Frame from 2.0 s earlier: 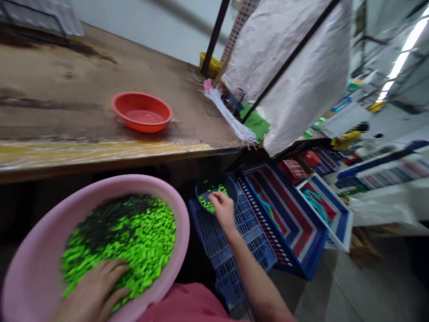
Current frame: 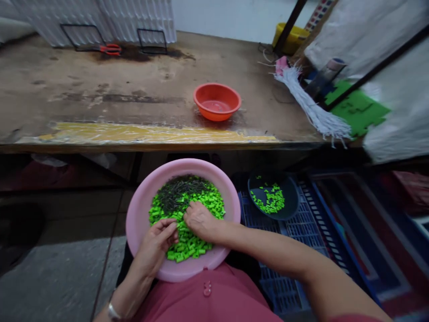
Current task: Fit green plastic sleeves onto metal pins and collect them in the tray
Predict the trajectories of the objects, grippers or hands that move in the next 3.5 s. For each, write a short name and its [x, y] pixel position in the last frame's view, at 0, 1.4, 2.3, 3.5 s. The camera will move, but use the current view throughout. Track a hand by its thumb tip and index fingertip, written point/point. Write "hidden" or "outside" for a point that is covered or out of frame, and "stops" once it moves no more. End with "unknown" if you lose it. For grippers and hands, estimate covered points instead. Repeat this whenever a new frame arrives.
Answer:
green plastic sleeve: hidden [175, 216] [186, 220] [184, 224]
left hand: [178, 224]/[176, 222] [173, 213]/[174, 210] [186, 222]/[187, 220] [183, 222]/[189, 220]
right hand: [188, 220]/[190, 223] [191, 214]/[193, 220] [191, 217]/[192, 214] [190, 223]/[188, 228]

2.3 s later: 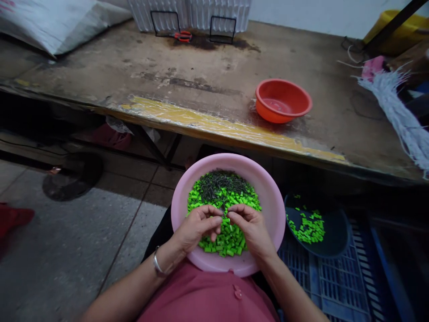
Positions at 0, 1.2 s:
right hand: [228, 213]/[228, 211] [228, 220]/[225, 224]

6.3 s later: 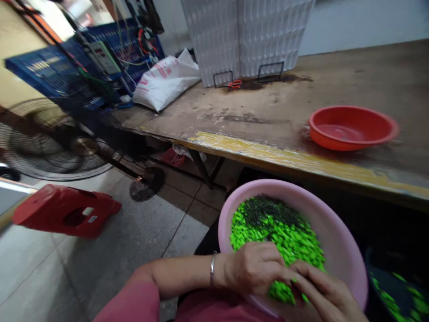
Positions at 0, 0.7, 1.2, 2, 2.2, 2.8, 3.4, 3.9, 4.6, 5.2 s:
dark metal pin: hidden hidden hidden hidden hidden [278, 244] [277, 244] [291, 242] [279, 244] [277, 248]
left hand: [284, 277]/[295, 282] [286, 254]/[276, 251] [262, 242]/[263, 244] [264, 264]/[264, 270] [261, 260]/[268, 265] [270, 248]/[269, 239] [277, 249]/[271, 242] [275, 242]/[269, 254] [271, 241]/[270, 237] [273, 240]/[271, 239]

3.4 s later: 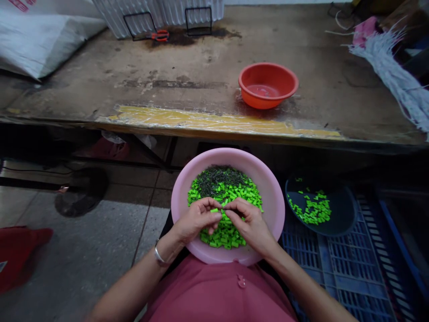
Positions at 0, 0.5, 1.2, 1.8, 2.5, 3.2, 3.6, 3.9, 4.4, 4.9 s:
green plastic sleeve: [221, 210] [217, 212] [217, 207] [220, 209] [226, 210] [226, 215] [225, 216] [225, 221] [228, 225] [229, 224]
dark metal pin: [224, 208] [233, 203] [224, 209] [223, 212] [227, 212] hidden hidden hidden [228, 230] [229, 228]
left hand: [223, 214]/[220, 209] [220, 209]/[219, 219] [217, 208]/[218, 204] [219, 207]/[220, 205] [226, 209]/[223, 211] [227, 213]/[223, 215] [226, 213]/[221, 219] [225, 218]/[219, 224] [228, 222]/[223, 226] [229, 225]/[227, 226]
right hand: [227, 210]/[222, 212] [233, 206]/[232, 203] [228, 211]/[225, 211] [227, 217]/[222, 216] [233, 215]/[224, 213] [230, 216]/[226, 222] [234, 224]/[223, 220] [233, 226]/[229, 230] [228, 224]/[231, 222] [228, 227]/[229, 220]

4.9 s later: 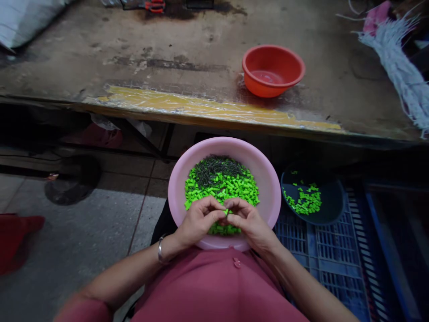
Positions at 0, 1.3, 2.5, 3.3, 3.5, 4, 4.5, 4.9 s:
dark metal pin: hidden hidden hidden [230, 203] [229, 204] [224, 208] stops
left hand: [226, 213]/[224, 214] [213, 214]/[211, 217] [208, 216]/[209, 221] [220, 199]/[219, 198] [221, 201]/[219, 198] [217, 201]/[216, 197] [221, 202]/[218, 206] [225, 201]/[221, 207]
right hand: [226, 216]/[227, 209] [315, 191]/[313, 189] [220, 198]/[222, 202] [232, 204]/[229, 207] [232, 206]/[228, 207] [228, 210]/[222, 210] [225, 213]/[218, 212] [227, 208]/[221, 208]

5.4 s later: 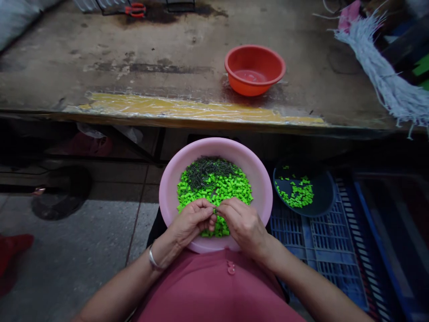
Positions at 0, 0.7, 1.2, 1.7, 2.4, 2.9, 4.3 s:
green plastic sleeve: [214, 209] [216, 208] [217, 219] [227, 222] [213, 206] [215, 209] hidden
left hand: [215, 208]/[212, 210] [217, 206]/[215, 207] [217, 215]/[214, 218] [224, 221]/[225, 224] [213, 204]/[213, 205] [217, 210]/[212, 208] [210, 215]/[217, 214]
right hand: [222, 212]/[215, 216] [219, 210]/[218, 216] [218, 219]/[220, 222] [223, 225]/[231, 219] [214, 212]/[216, 206] [215, 215]/[215, 208] [207, 198]/[209, 201]

